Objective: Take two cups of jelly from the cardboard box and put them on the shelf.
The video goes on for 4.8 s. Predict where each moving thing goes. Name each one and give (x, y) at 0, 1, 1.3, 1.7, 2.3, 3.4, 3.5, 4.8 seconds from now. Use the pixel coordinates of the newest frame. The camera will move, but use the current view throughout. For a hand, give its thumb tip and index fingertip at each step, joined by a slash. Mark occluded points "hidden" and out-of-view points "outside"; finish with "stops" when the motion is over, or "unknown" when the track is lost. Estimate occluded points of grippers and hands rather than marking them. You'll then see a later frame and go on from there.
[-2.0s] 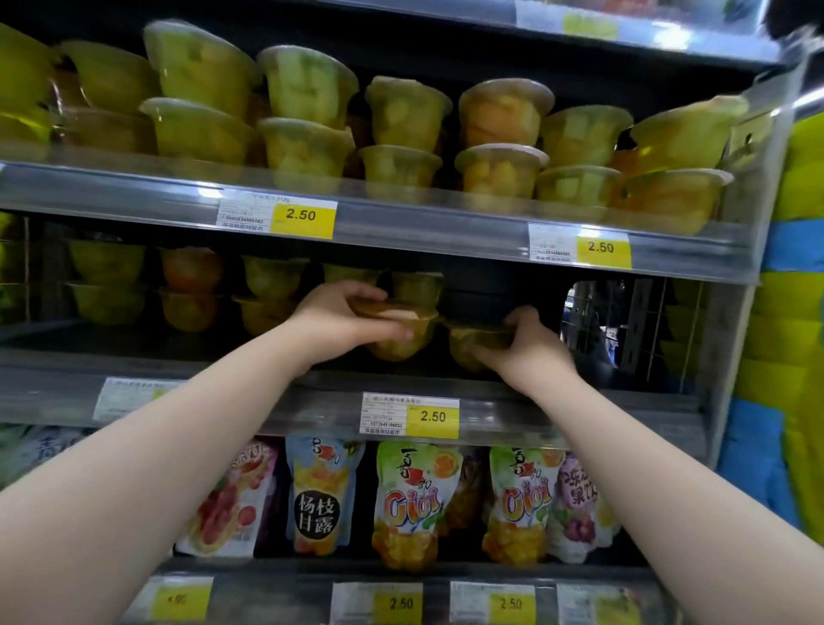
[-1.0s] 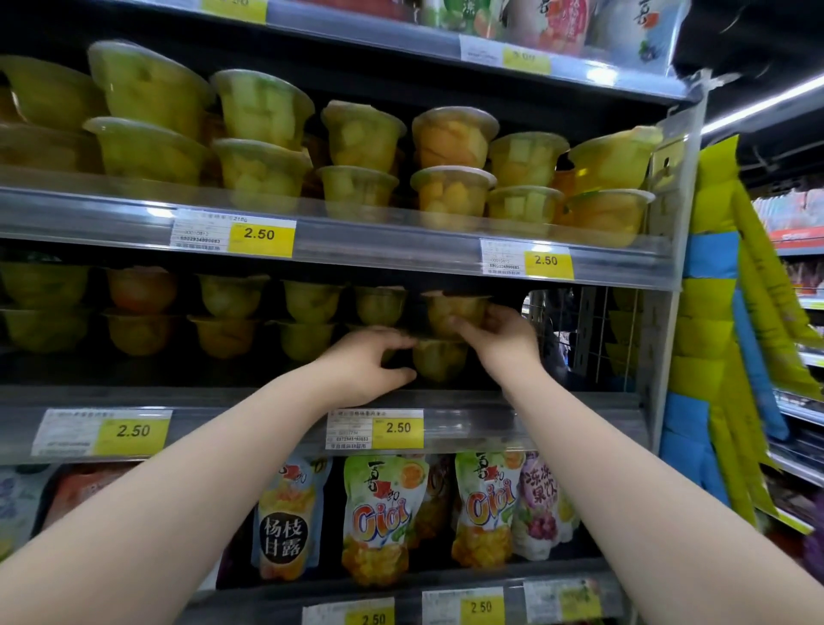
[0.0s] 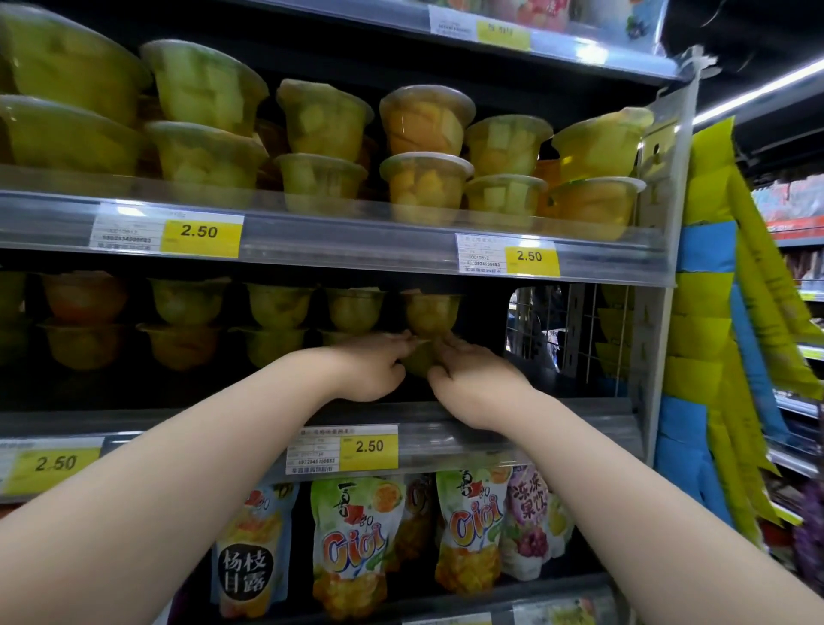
left hand: (405, 358)/(422, 325) (238, 461)/(257, 390) outside/(1, 618) unknown
right hand: (429, 362)/(431, 333) (334, 507)/(360, 433) outside/(218, 624) outside unknown

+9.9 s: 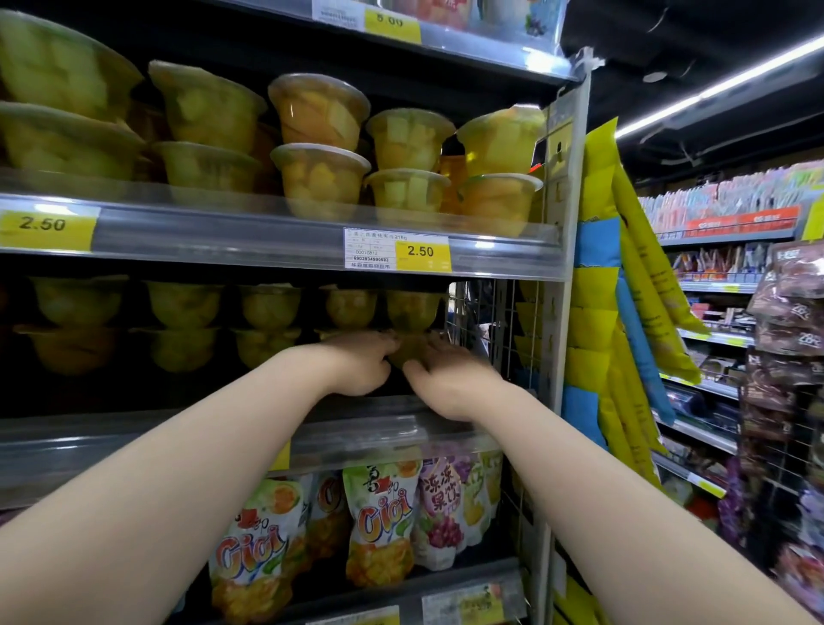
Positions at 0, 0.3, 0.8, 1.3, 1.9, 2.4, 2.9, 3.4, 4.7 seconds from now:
left hand: (390, 355)/(405, 332) (383, 356)/(404, 339) (303, 420)/(300, 365) outside unknown
right hand: (406, 358)/(415, 335) (409, 355)/(411, 337) (372, 390)/(377, 367) outside outside unknown

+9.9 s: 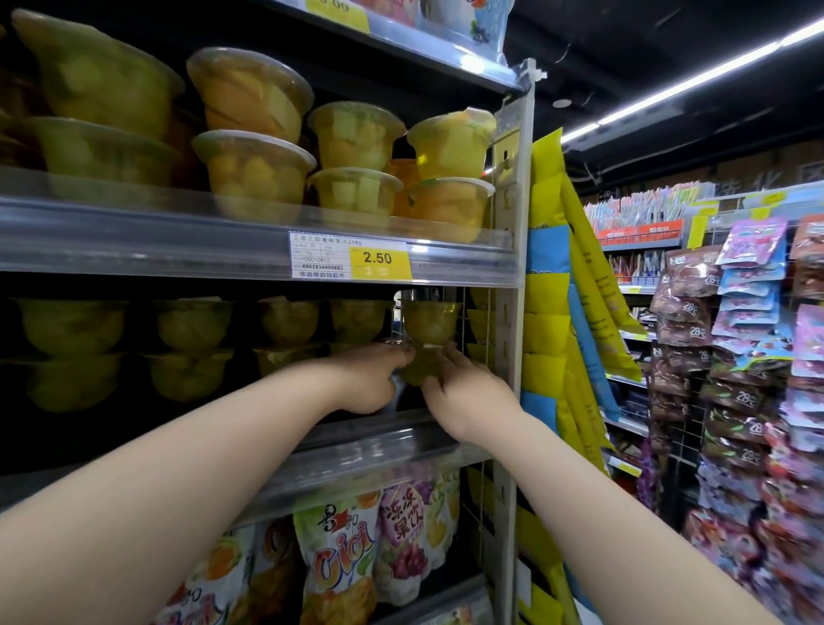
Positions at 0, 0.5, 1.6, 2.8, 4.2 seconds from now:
yellow jelly cup: (430, 321) (431, 320) (413, 322) hidden hidden
left hand: (389, 375)/(416, 341) (367, 375)/(377, 359) (312, 412)/(306, 386) unknown
right hand: (423, 371)/(432, 342) (416, 372)/(425, 376) (383, 408)/(391, 377) unknown

